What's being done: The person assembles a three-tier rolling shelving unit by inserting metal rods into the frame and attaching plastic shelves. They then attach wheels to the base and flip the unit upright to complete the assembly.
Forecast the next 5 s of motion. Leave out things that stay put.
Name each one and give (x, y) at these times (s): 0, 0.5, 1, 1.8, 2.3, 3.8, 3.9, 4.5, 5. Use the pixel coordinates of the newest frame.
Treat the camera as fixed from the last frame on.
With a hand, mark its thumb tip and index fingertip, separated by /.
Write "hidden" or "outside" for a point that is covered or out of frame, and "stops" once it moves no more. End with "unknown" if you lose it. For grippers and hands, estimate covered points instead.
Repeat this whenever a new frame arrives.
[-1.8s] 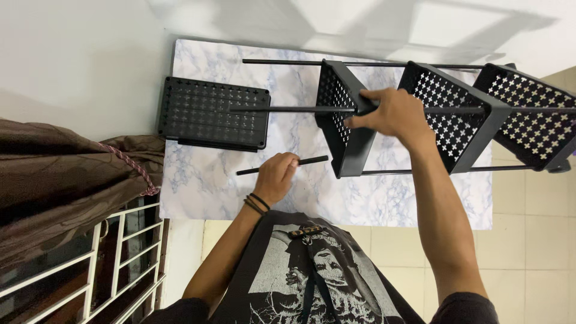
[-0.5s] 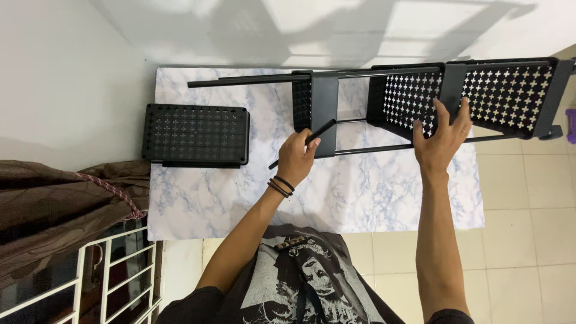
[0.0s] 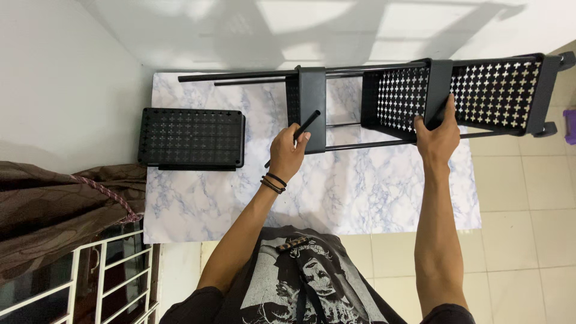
black tiered shelving unit: (414, 103) (410, 111) (412, 113) (411, 116) (389, 100) (394, 96) (394, 96) (408, 113) (416, 121)
black metal rod: (293, 138) (292, 128) (294, 118) (265, 131) (251, 127) (263, 117) (266, 120) (249, 133) (245, 134)
left hand: (309, 133)/(297, 144) (304, 126)/(291, 135) (307, 119)/(293, 128) (273, 120)/(274, 127) (280, 129)/(277, 124) (300, 117)/(298, 108) (295, 132)/(295, 126) (305, 156)/(302, 149) (307, 159)/(301, 159)
right hand: (418, 118)/(453, 96) (419, 126)/(451, 102) (422, 124)/(452, 100) (400, 107)/(435, 86) (321, 126)/(326, 102) (339, 122)/(350, 102) (363, 118)/(374, 103) (400, 155)/(435, 142) (408, 152)/(423, 144)

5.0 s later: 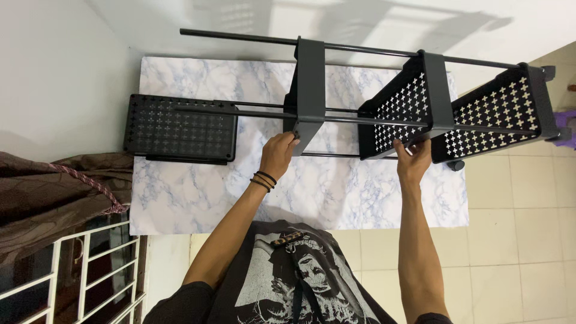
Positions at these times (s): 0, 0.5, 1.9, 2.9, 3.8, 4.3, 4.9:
black tiered shelving unit: (405, 108) (418, 111) (409, 131) (409, 109) (403, 112) (407, 115) (395, 113)
black metal rod: (237, 112) (245, 78) (270, 38) (270, 53) (267, 61) (274, 62) (267, 58)
left hand: (297, 140)/(292, 140) (304, 127)/(300, 126) (334, 103)/(331, 110) (325, 94)/(324, 97) (318, 98)/(317, 102) (325, 111)/(320, 102) (283, 128)/(285, 123)
right hand: (395, 140)/(410, 133) (407, 141)/(422, 137) (433, 127)/(444, 122) (419, 100)/(428, 99) (410, 103)/(423, 101) (412, 105)/(427, 103) (353, 134)/(365, 116)

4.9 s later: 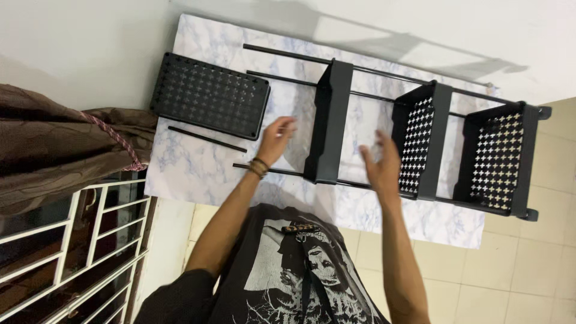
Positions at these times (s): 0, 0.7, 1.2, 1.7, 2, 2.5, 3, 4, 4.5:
black tiered shelving unit: (409, 137) (396, 127) (391, 125) (394, 125) (395, 125) (396, 128) (398, 128) (400, 128) (404, 131)
black metal rod: (207, 139) (210, 138) (261, 161) (274, 168) (277, 170) stops
left hand: (291, 126)/(294, 120) (226, 144)/(229, 141) (276, 163)/(281, 157) (289, 169)/(295, 166) (294, 169)/(296, 168) (305, 165)/(300, 176) (305, 168)/(299, 182) (305, 174)/(304, 164) (292, 172)/(284, 171)
right hand: (361, 149)/(378, 132) (330, 147)/(344, 135) (332, 146)/(344, 135) (332, 145)/(344, 133) (332, 146)/(345, 135) stops

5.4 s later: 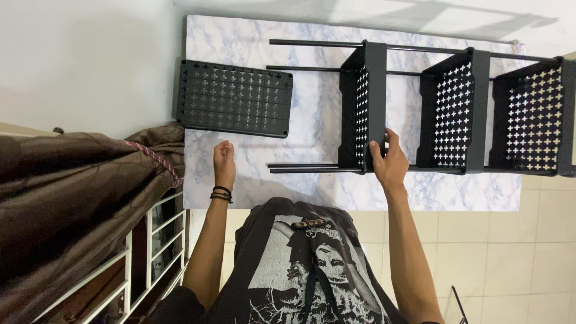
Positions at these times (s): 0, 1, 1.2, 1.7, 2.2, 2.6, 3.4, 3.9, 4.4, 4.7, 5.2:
black perforated plastic shelf: (235, 99) (232, 92) (226, 97) (222, 105) (220, 120) (227, 126) (244, 117) (250, 114) (252, 112) (251, 113) (256, 110)
left hand: (230, 146)/(228, 143) (240, 114)/(225, 123) (229, 116)/(215, 120) (230, 118)/(208, 116) (227, 126)/(205, 113) (237, 134)/(219, 118) (247, 121)/(236, 106) (254, 116)/(245, 101) (253, 131)/(244, 121) (251, 148)/(250, 158) (251, 142)/(253, 153)
right hand: (373, 142)/(387, 130) (291, 123)/(302, 102) (299, 131)/(307, 114) (302, 154)/(303, 148) (298, 170)/(300, 167) (293, 175)/(295, 170) stops

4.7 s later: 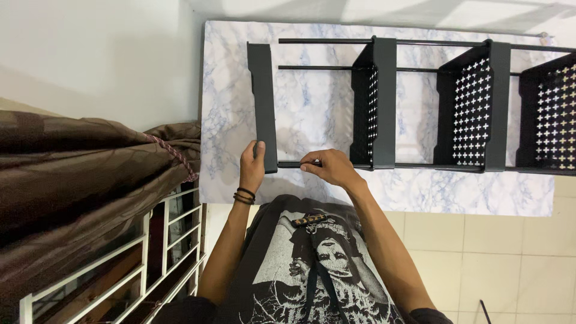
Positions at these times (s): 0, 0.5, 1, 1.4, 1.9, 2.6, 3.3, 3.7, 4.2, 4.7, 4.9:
black perforated plastic shelf: (263, 107) (266, 103) (269, 102) (270, 103) (269, 103) (271, 110) (270, 115) (270, 117) (270, 117) (270, 114) (268, 107)
black metal rod: (325, 40) (325, 40) (325, 40) (325, 40) (325, 40) (325, 40) (334, 37) (335, 35) stops
left hand: (263, 142)/(262, 153) (263, 135)/(265, 147) (266, 136)/(266, 149) (267, 136)/(267, 149) (267, 137)/(269, 140) (266, 59)/(262, 63) (266, 44)/(270, 60) (265, 44)/(272, 55) (268, 45)/(274, 57) (268, 41)/(274, 46) (267, 49)/(268, 49)
right hand: (303, 169)/(303, 164) (303, 168)/(302, 164) (303, 168)/(302, 163) (302, 168)/(302, 164) (301, 168)/(303, 166) (317, 79)/(319, 65) (306, 35)/(304, 32) (305, 34)/(304, 34) (303, 36)/(302, 37) (302, 38)/(302, 30) (310, 44)/(313, 25)

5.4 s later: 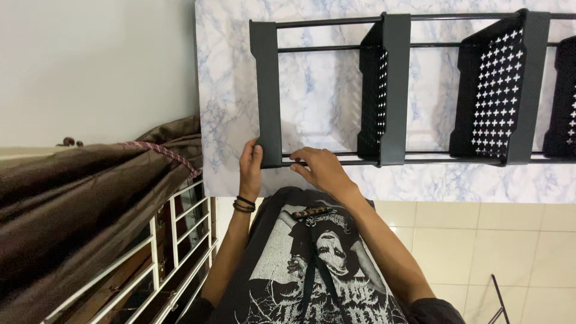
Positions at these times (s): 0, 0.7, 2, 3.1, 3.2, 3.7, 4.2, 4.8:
black tiered shelving unit: (450, 90) (450, 90) (450, 90) (440, 101) (441, 101) stops
left hand: (259, 145)/(264, 140) (260, 151)/(269, 157) (280, 168)/(272, 158) (274, 162)/(273, 159) (274, 161)/(273, 161) (276, 161)/(274, 162) (274, 161)/(272, 160) (275, 164)/(270, 165)
right hand: (291, 167)/(293, 159) (290, 170)/(290, 163) (315, 187)/(315, 179) (298, 157)/(295, 155) (297, 160)/(296, 154) (287, 162)/(291, 155) stops

